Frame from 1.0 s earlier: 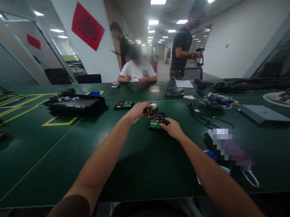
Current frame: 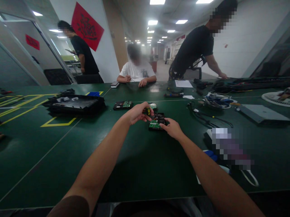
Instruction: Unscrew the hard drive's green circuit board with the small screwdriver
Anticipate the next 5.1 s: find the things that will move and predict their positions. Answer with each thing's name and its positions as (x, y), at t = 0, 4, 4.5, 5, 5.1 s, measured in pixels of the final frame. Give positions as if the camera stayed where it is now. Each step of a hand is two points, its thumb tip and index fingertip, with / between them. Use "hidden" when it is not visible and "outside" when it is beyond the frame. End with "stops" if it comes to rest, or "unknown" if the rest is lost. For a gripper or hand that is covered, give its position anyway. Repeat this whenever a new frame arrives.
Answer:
left hand: (151, 106)/(154, 111) (150, 104)/(153, 110) (150, 105)/(150, 107) stops

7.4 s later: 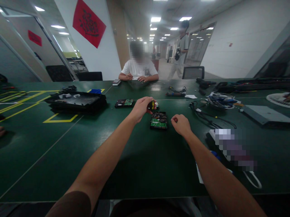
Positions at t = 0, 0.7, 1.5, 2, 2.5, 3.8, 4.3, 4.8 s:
small black and yellow screwdriver: (151, 105) (151, 105) (160, 108) (176, 107) (181, 106) (188, 97) (182, 102) (180, 107)
left hand: (154, 97)/(156, 102) (152, 96)/(155, 101) (160, 100)/(160, 104) (153, 106)/(152, 110) (154, 107)/(154, 111) (164, 130)/(162, 120) (163, 134)/(165, 126) (165, 132)/(168, 124)
right hand: (172, 120)/(172, 120) (157, 123)/(157, 123) (160, 119)/(160, 114) (172, 112)/(173, 110) (177, 111)/(179, 108) (180, 101)/(195, 88) (178, 106)/(188, 93) (176, 111)/(184, 99)

